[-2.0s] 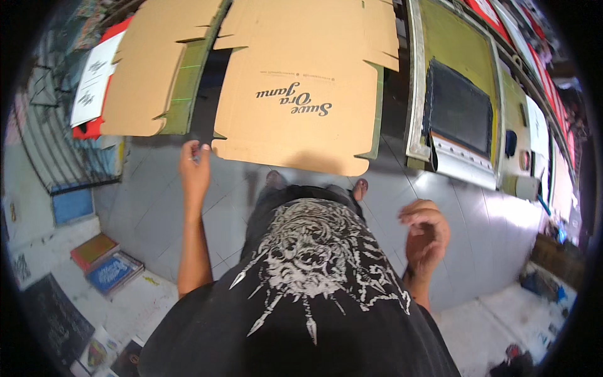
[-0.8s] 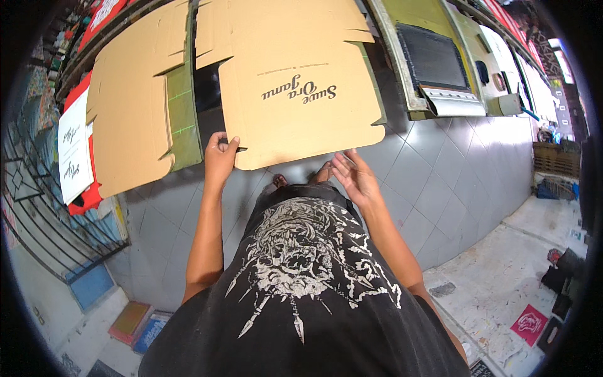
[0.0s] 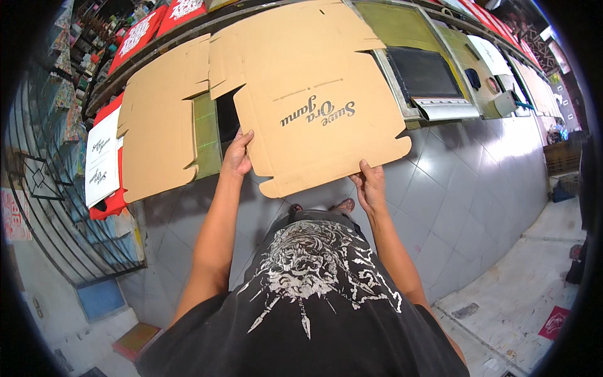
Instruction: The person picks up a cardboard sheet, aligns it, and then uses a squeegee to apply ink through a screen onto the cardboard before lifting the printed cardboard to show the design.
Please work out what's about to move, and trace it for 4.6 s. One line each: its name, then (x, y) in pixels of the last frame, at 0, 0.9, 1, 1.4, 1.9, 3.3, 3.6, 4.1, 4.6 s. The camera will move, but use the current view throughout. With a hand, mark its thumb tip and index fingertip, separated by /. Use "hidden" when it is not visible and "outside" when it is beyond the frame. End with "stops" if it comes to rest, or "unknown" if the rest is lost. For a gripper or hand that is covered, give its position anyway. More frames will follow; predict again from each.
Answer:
printed cardboard sheet: (306, 87) (496, 240) (497, 214) (507, 221) (538, 215) (518, 76) stops
left hand: (252, 131)/(255, 119) (406, 162)/(425, 163) (409, 127)/(424, 135) (452, 148)/(459, 157) (526, 149)/(521, 160) (508, 79)/(504, 78) stops
right hand: (363, 160)/(361, 151) (478, 314)/(481, 305) (477, 317)/(482, 308) (477, 332)/(480, 326) (514, 323)/(514, 317) (521, 189)/(517, 192) (534, 162)/(531, 164) (529, 163)/(526, 166) (529, 159)/(526, 162)

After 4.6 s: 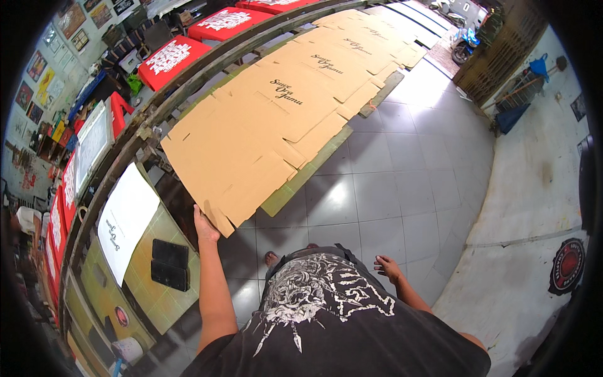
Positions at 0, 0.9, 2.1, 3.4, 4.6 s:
left hand: (196, 204)/(211, 199) (292, 369)/(294, 367) outside unknown
right hand: (377, 257)/(375, 258) (317, 276)/(319, 272) outside outside outside

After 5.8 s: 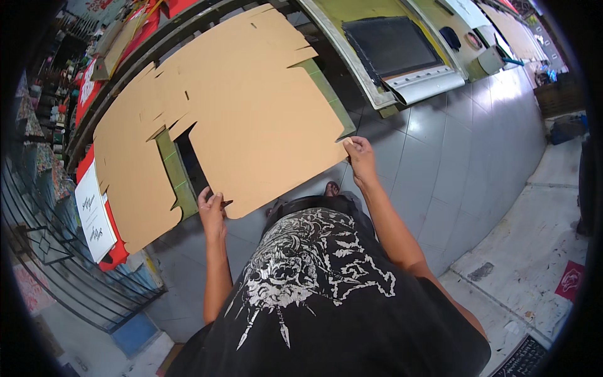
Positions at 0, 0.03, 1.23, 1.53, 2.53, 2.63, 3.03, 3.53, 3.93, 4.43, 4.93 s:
blank cardboard sheet: (254, 111) (257, 110) (276, 93) (279, 89) stops
right hand: (345, 142)/(348, 138) (345, 142)/(346, 138) (337, 142)/(335, 148) (336, 142)/(336, 150) (335, 141)/(335, 149) (335, 142)/(334, 149) (333, 147)/(332, 145) (333, 149)/(331, 144) (333, 149)/(331, 145) (330, 145)/(328, 148) (328, 146)/(328, 145)

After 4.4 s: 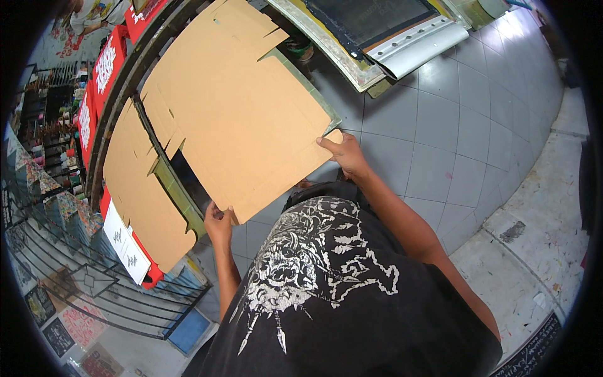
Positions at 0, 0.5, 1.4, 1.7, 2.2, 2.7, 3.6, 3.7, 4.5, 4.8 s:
blank cardboard sheet: (236, 109) (235, 108) (236, 109) (236, 109) (236, 108) (235, 110) (236, 121) (237, 121) (236, 124) (234, 117)
left hand: (229, 208)/(216, 200) (229, 208)/(216, 201) (230, 208)/(216, 201) (229, 209)/(216, 201) (230, 208)/(217, 201) (230, 208)/(218, 200) (246, 211)/(236, 202) stops
right hand: (318, 140)/(319, 141) (317, 141)/(319, 137) (317, 141)/(320, 136) (318, 140)/(318, 138) (319, 140)/(319, 138) (319, 141)/(322, 139) (334, 128)/(337, 123) stops

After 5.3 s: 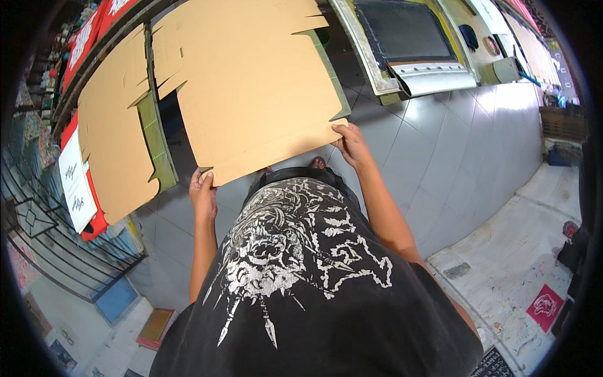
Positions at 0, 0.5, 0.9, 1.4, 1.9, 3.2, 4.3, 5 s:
blank cardboard sheet: (253, 80) (250, 72) (249, 68) (249, 67) (250, 67) (251, 74) (249, 61) (249, 61)
left hand: (209, 172)/(205, 164) (207, 174)/(203, 165) (206, 173)/(203, 165) (206, 172)/(204, 165) (207, 172)/(205, 164) (194, 186)/(209, 181) (266, 209)/(265, 205) (343, 55)/(347, 63)
right hand: (334, 126)/(327, 122) (329, 126)/(321, 125) (327, 127)/(321, 128) (328, 128)/(321, 130) (328, 127)/(320, 128) (358, 115)/(331, 129) (426, 154)/(424, 157) (464, 53)/(458, 57)

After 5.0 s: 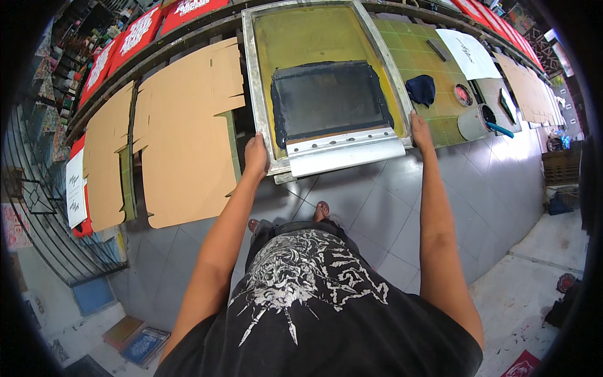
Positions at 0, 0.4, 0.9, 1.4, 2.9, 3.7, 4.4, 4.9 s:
screen printing frame: (325, 85) (317, 83) (184, 143) (174, 148) (186, 142) (180, 148) (168, 155) (168, 155)
metal squeegee: (345, 154) (345, 154) (345, 154) (345, 154) (345, 154) (200, 204) (189, 184) (168, 183)
left hand: (257, 132)/(267, 138) (236, 144)/(249, 148) (139, 206)/(153, 203) (136, 198)/(148, 198) (144, 197)/(153, 197) (143, 209)/(144, 204) (136, 210)/(126, 196) (141, 202)/(139, 192)
right hand: (412, 111)/(410, 116) (426, 123)/(419, 130) (302, 164)/(302, 157) (265, 161)/(271, 157) (261, 162)/(271, 157) (225, 209)/(210, 193) (203, 184)/(198, 167) (200, 179)/(196, 162)

